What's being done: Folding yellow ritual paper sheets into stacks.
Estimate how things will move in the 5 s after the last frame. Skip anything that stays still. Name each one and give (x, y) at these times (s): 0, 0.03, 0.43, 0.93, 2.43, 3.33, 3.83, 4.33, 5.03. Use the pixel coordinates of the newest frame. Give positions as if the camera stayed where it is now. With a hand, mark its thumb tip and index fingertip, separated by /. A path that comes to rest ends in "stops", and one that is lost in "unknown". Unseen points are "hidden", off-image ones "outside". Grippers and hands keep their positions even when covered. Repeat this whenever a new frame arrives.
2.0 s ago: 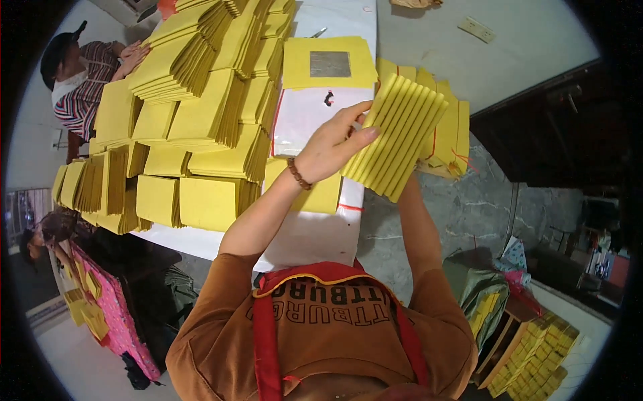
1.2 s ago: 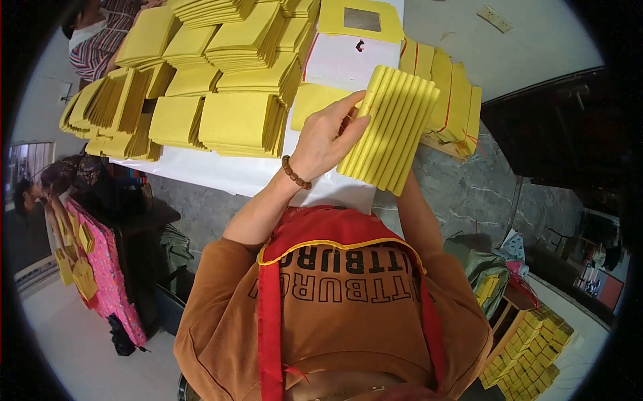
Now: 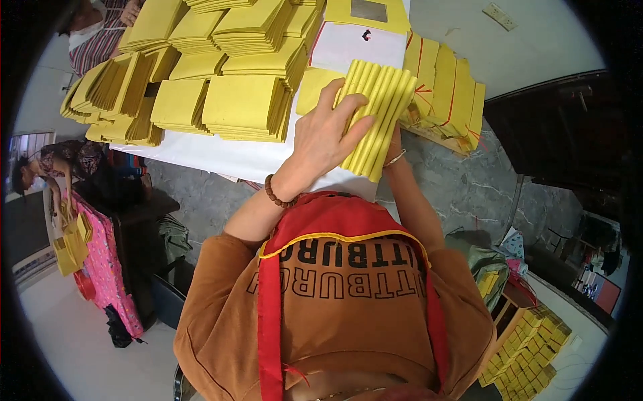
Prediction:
stack of folded yellow paper sheets: (374, 118) (374, 118) (376, 120) (374, 119) (382, 165) (382, 167) (379, 165) (377, 139) (358, 155)
left hand: (365, 119)/(360, 101) (367, 120)/(361, 102) (366, 124)/(362, 102) (361, 125)/(362, 110) (333, 111)/(341, 97) (357, 159)/(379, 173) (360, 170)/(375, 165) (342, 167)/(354, 67) (343, 172)/(332, 118)
right hand: (398, 110)/(363, 98) (397, 109)/(363, 97) (399, 113)/(366, 99) (394, 115)/(365, 104) (391, 157)/(386, 154) (390, 159)/(382, 151) (393, 164)/(388, 152) (378, 174)/(415, 127) (354, 167)/(362, 134)

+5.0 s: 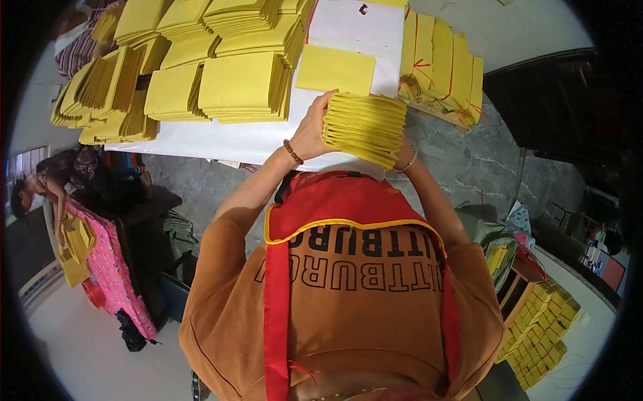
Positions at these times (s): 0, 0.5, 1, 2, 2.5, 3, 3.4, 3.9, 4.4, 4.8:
stack of folded yellow paper sheets: (365, 128) (361, 122) (361, 120) (384, 127) (374, 131) (383, 122) (366, 116) stops
left hand: (351, 146)/(335, 91) (346, 139)/(330, 89) (348, 139)/(330, 88) (366, 153)/(351, 92) (358, 152)/(350, 107) (364, 158)/(346, 111) (342, 145)/(345, 65) (342, 131)/(336, 89) (342, 131)/(334, 89) (344, 138)/(336, 96)
right hand: (361, 142)/(368, 107) (386, 159)/(384, 149) (389, 163)/(385, 159) (382, 131)/(425, 105) (370, 141)/(399, 105) (382, 145)/(393, 107) (376, 139)/(387, 89) (410, 127)/(410, 94) (375, 150)/(419, 108) (381, 147)/(419, 104)

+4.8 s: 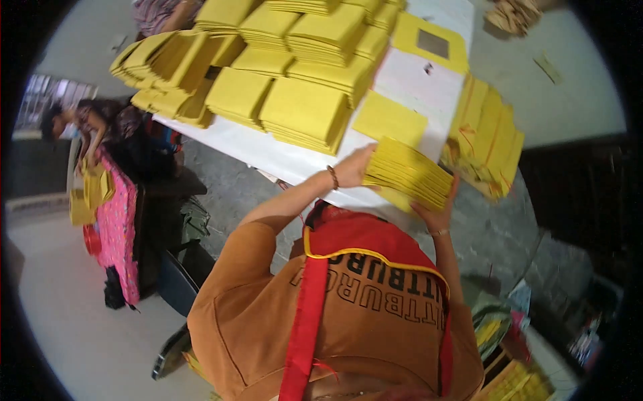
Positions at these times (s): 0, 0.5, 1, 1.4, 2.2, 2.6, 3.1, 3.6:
stack of folded yellow paper sheets: (407, 174) (407, 178) (425, 165) (416, 155) (407, 175) (411, 174) stops
left hand: (381, 187)/(385, 146) (381, 182)/(385, 144) (376, 177)/(386, 131) (402, 176)/(382, 120) (385, 199)/(384, 139) (390, 204)/(387, 154) (383, 208)/(374, 147) (378, 206)/(378, 143)
right hand: (412, 203)/(455, 173) (420, 202)/(450, 176) (436, 196)/(437, 174) (414, 192)/(426, 169) (398, 192)/(423, 161) (427, 176)/(433, 159) (430, 192)/(432, 171) (408, 207)/(427, 174)

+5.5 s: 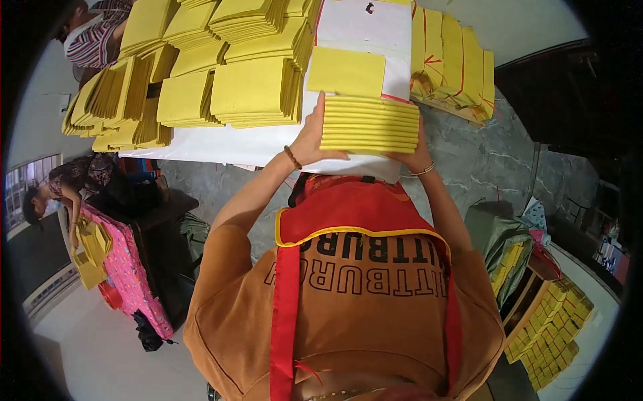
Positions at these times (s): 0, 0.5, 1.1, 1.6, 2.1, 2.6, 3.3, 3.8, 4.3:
stack of folded yellow paper sheets: (370, 125) (372, 125) (373, 126) (381, 97) (370, 91) (383, 110) (377, 121) (394, 98) (392, 97)
left hand: (349, 162)/(319, 92) (349, 149)/(330, 90) (345, 138)/(338, 96) (340, 150)/(310, 84) (376, 128)/(326, 81) (364, 141)/(336, 84) (361, 149)/(354, 102) (364, 162)/(338, 96) (371, 135)/(341, 90)
right hand: (381, 155)/(409, 102) (379, 160)/(406, 110) (383, 150)/(387, 126) (398, 130)/(390, 112) (391, 126)/(378, 108) (392, 151)/(414, 89) (376, 150)/(385, 117) (408, 116)/(396, 100) (408, 126)/(394, 104)

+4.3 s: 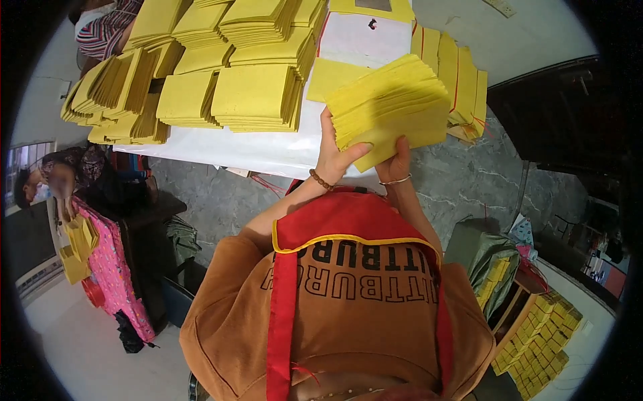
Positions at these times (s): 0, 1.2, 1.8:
stack of folded yellow paper sheets: (389, 110) (364, 133) (364, 116)
left hand: (368, 144)/(341, 101) (340, 153)/(336, 105) (299, 140)/(297, 91)
right hand: (402, 139)/(390, 117) (375, 156)/(415, 113) (382, 152)/(391, 127)

